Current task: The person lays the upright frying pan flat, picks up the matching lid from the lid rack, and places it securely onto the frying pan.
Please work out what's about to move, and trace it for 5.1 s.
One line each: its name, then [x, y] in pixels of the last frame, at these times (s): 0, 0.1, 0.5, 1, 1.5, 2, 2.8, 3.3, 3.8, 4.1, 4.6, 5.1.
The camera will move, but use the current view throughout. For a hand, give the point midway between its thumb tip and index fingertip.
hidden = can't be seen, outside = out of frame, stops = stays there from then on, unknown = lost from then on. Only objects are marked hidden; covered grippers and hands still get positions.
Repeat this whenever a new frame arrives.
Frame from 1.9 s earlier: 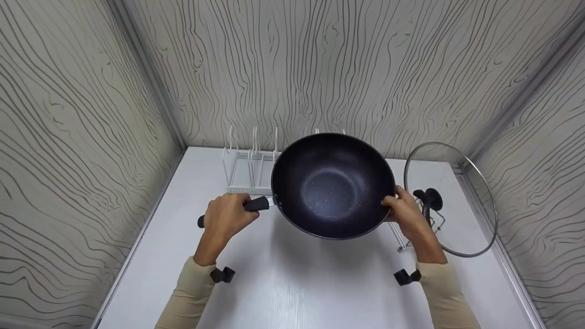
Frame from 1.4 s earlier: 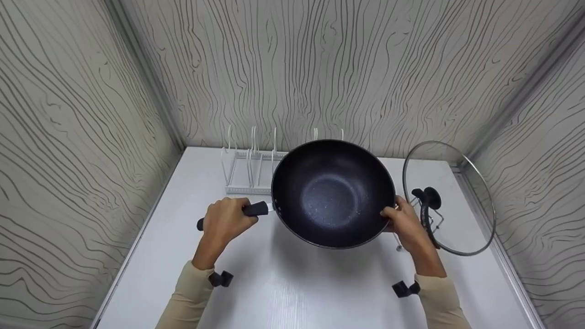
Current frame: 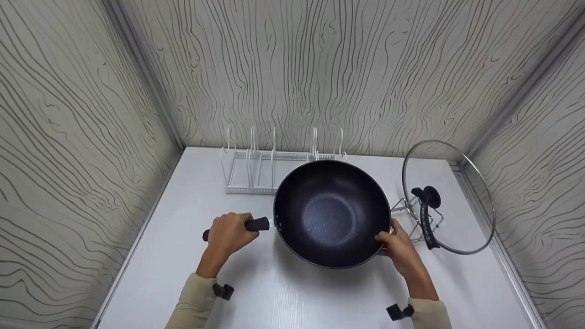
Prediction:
black frying pan: [330, 215] [330, 216] [329, 221] [328, 225] [327, 228] stops
right hand: [386, 235] [386, 236] [385, 241] [380, 249] [378, 252] stops

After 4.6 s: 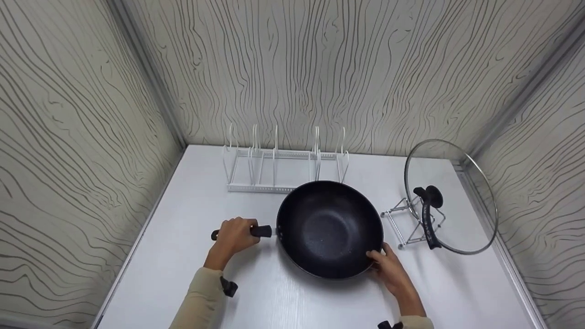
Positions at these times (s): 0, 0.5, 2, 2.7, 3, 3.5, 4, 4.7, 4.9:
left hand: [263, 242] [268, 241] [276, 222] [288, 213] [295, 210] [312, 206] [327, 203] [346, 201] [355, 202]
right hand: [378, 255] [378, 255] [391, 242] [392, 233] [394, 230] [397, 223] [399, 216] [404, 213] [406, 212]

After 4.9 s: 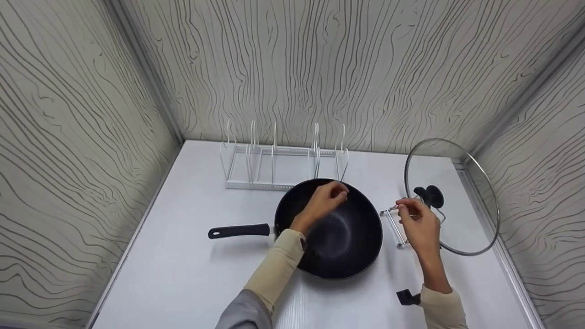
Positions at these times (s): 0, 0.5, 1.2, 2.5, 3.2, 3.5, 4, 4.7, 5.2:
left hand: [354, 200] [365, 201] [383, 208] [407, 210] [414, 214] [415, 216] [413, 215] [410, 210] [410, 210]
right hand: [406, 212] [413, 210] [423, 211] [435, 220] [432, 220] [431, 221] [432, 222] [428, 225] [427, 225]

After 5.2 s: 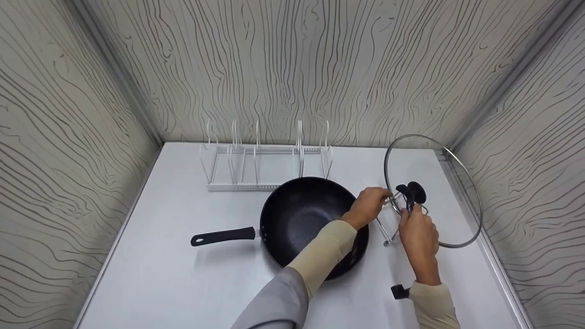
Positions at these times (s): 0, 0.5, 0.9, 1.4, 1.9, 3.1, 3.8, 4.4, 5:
glass lid with black handle: [431, 191] [432, 192] [432, 191] [431, 190] [433, 187] [442, 179] [448, 175] [453, 172] [454, 170]
right hand: [413, 220] [414, 220] [416, 220] [416, 219] [418, 216] [425, 209] [429, 207] [433, 204] [435, 202]

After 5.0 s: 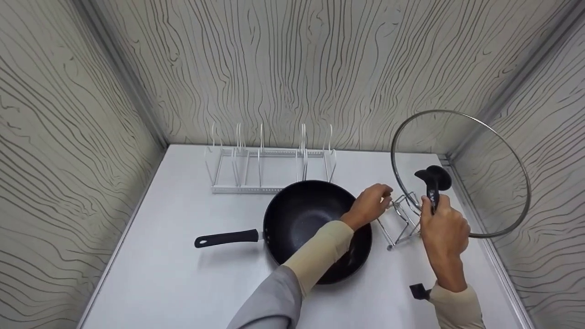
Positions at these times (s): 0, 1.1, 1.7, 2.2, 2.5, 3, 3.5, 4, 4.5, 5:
glass lid with black handle: [458, 175] [452, 173] [442, 174] [430, 176] [422, 176] [411, 180] [406, 183] [398, 185] [391, 189] [385, 193]
left hand: [398, 202] [377, 188] [358, 184] [334, 183] [321, 191] [297, 197] [273, 214] [262, 242] [254, 254] [254, 250]
right hand: [438, 207] [434, 207] [428, 207] [422, 206] [416, 205] [410, 206] [409, 206] [404, 207] [401, 208] [396, 210]

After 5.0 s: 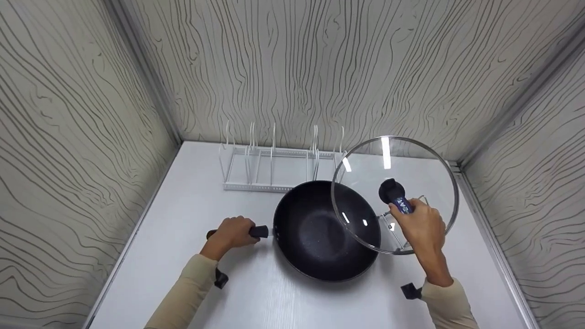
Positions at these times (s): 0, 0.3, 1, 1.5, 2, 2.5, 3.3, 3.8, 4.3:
glass lid with black handle: [395, 195] [389, 197] [373, 204] [363, 210] [356, 213] [348, 217] [334, 224] [330, 228] [328, 231]
right hand: [405, 212] [402, 212] [389, 216] [380, 219] [373, 221] [365, 222] [351, 229] [346, 231] [343, 233]

